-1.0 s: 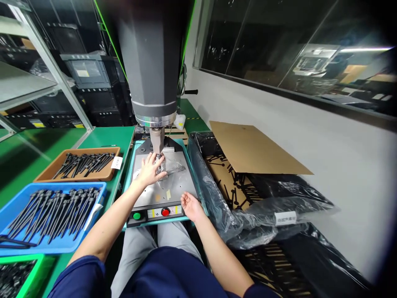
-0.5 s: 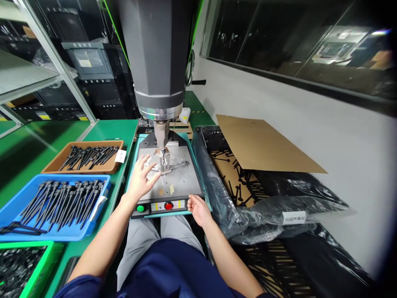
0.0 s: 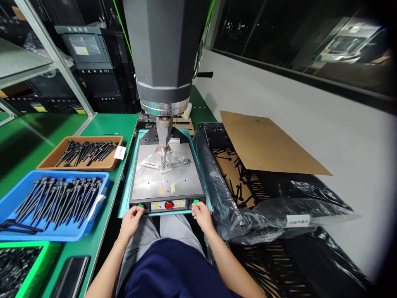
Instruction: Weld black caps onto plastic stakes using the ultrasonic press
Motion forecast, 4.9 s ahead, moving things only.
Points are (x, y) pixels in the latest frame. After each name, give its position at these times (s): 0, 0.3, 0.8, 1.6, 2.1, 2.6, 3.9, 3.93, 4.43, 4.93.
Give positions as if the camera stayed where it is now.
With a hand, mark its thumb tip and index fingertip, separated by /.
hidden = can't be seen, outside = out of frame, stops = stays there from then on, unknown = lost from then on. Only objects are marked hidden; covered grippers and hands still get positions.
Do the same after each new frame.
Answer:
black plastic stake with cap: hidden hidden hidden hidden hidden (165, 156) (166, 197) (166, 201) (158, 195) (147, 197)
clear plastic film: (166, 161) (166, 161) (166, 161) (164, 166) (159, 166) (161, 166) (154, 162) (153, 163) (162, 163) (162, 163)
left hand: (144, 208)/(144, 212) (145, 210)/(145, 215) (155, 200)/(155, 197) (150, 183)/(149, 180) (146, 181)/(143, 176) (148, 177)/(146, 173) (145, 167)/(142, 163) (145, 168)/(142, 164) (152, 202)/(151, 195) (147, 208)/(145, 208)
right hand: (192, 202)/(193, 207) (191, 202)/(193, 207) (164, 202)/(163, 198) (170, 181)/(172, 178) (166, 175)/(166, 170) (167, 161)/(166, 153) (159, 182)/(161, 181) (158, 186)/(160, 185) (156, 201)/(158, 189) (151, 199)/(156, 180)

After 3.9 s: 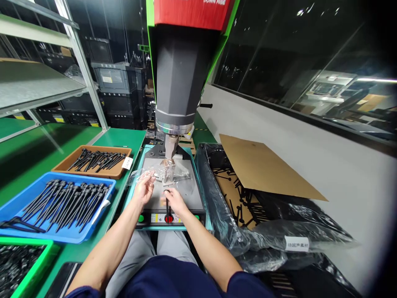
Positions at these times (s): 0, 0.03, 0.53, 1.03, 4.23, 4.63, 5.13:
black plastic stake with cap: (167, 207) (167, 211) (161, 203) (152, 203) hidden hidden hidden
black plastic stake: hidden hidden hidden hidden (210, 256) (162, 218) (167, 224)
small black round cap: hidden hidden hidden hidden (143, 206) (154, 209) (162, 213)
clear plastic film: (160, 172) (160, 173) (169, 172) stops
left hand: (152, 176)/(149, 172) (152, 177)/(149, 173) (155, 210)/(154, 204) (151, 214)/(149, 214) (142, 208)/(141, 202) (152, 213)/(150, 206) (159, 217)/(156, 212)
right hand: (163, 192)/(164, 192) (162, 195)/(163, 195) (161, 206)/(163, 195) (156, 204)/(161, 188) (211, 257)/(216, 277) (166, 225)/(160, 228) (171, 231)/(165, 228)

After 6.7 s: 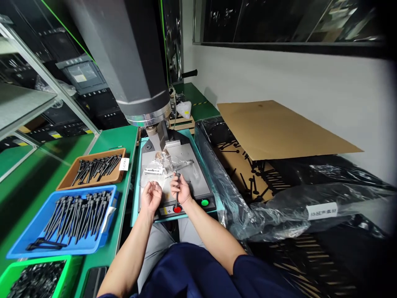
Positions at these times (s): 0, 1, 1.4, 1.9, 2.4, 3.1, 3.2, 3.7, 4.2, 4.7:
black plastic stake: (177, 190) (166, 160) (166, 158) (165, 160) stops
small black round cap: (178, 175) (164, 154) (164, 152) (163, 154) hidden hidden hidden hidden hidden hidden
left hand: (151, 181)/(150, 183) (142, 186)/(140, 177) (143, 186)/(141, 179) (146, 188)/(144, 183) (146, 190)/(143, 190) (147, 199)/(144, 203) (146, 199)/(143, 203) (145, 198)/(142, 202) (148, 201)/(147, 195) (159, 206)/(161, 200)
right hand: (179, 174)/(174, 174) (162, 155)/(162, 151) (164, 153)/(162, 150) (163, 154)/(162, 151) (168, 165)/(167, 159) (178, 192)/(176, 179) (182, 201)/(173, 183) (187, 176)/(178, 177) (185, 178)/(176, 180) (179, 188)/(175, 185)

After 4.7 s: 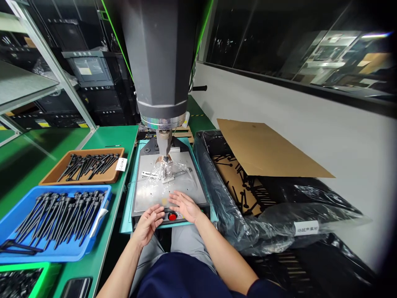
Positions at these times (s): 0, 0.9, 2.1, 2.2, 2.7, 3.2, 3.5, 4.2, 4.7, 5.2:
small black round cap: hidden hidden hidden hidden hidden hidden hidden hidden (165, 159) (165, 182)
clear plastic film: (164, 173) (164, 173) (164, 173) (164, 173) (164, 173) (164, 173) (168, 174) (161, 185) (159, 175) (156, 169)
left hand: (157, 212)/(158, 205) (148, 226)/(148, 228) (153, 234)/(153, 233) (155, 233)/(156, 231) (159, 204)/(162, 200) (151, 210)/(147, 201) (158, 219)/(160, 215) (146, 201)/(147, 199) (148, 188)/(142, 177) (147, 175)/(137, 165)
right hand: (179, 195)/(175, 192) (195, 219)/(195, 219) (186, 230)/(188, 234) (184, 230)/(186, 233) (184, 199)/(184, 195) (170, 209)/(167, 200) (172, 204)/(172, 200) (175, 208)/(164, 206) (164, 163)/(164, 155) (162, 160)/(166, 159)

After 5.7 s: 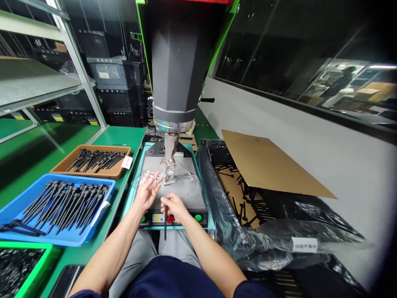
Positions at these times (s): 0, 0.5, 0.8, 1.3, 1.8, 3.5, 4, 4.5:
black plastic stake: (165, 222) (157, 206) (151, 205) (90, 216) (67, 212) hidden hidden hidden
small black round cap: (166, 207) (159, 202) (152, 200) hidden hidden hidden hidden hidden
small black round cap: hidden hidden hidden hidden hidden outside (41, 240) (148, 206)
left hand: (154, 178)/(151, 170) (159, 218)/(158, 214) (152, 215)/(152, 216) (93, 210)/(93, 209) (72, 211)/(70, 209) (11, 280)/(6, 284) (48, 241)/(45, 234) (146, 208)/(146, 205)
right hand: (160, 197)/(166, 199) (149, 209)/(159, 201) (147, 209)/(149, 196) (152, 211)/(153, 203) (162, 227)/(161, 222) unknown

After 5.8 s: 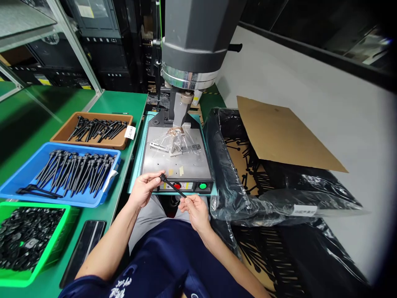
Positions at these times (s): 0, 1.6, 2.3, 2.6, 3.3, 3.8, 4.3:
black plastic stake: (174, 187) (172, 196) (182, 161) (185, 146) (181, 134) stops
small black round cap: (163, 177) (166, 182) (180, 153) (186, 140) (181, 131) stops
left hand: (160, 179)/(160, 174) (155, 154)/(159, 151) (168, 156)/(168, 154) (171, 158)/(171, 156) (171, 153)/(171, 151) stops
right hand: (186, 198)/(186, 200) (167, 179)/(164, 178) unknown

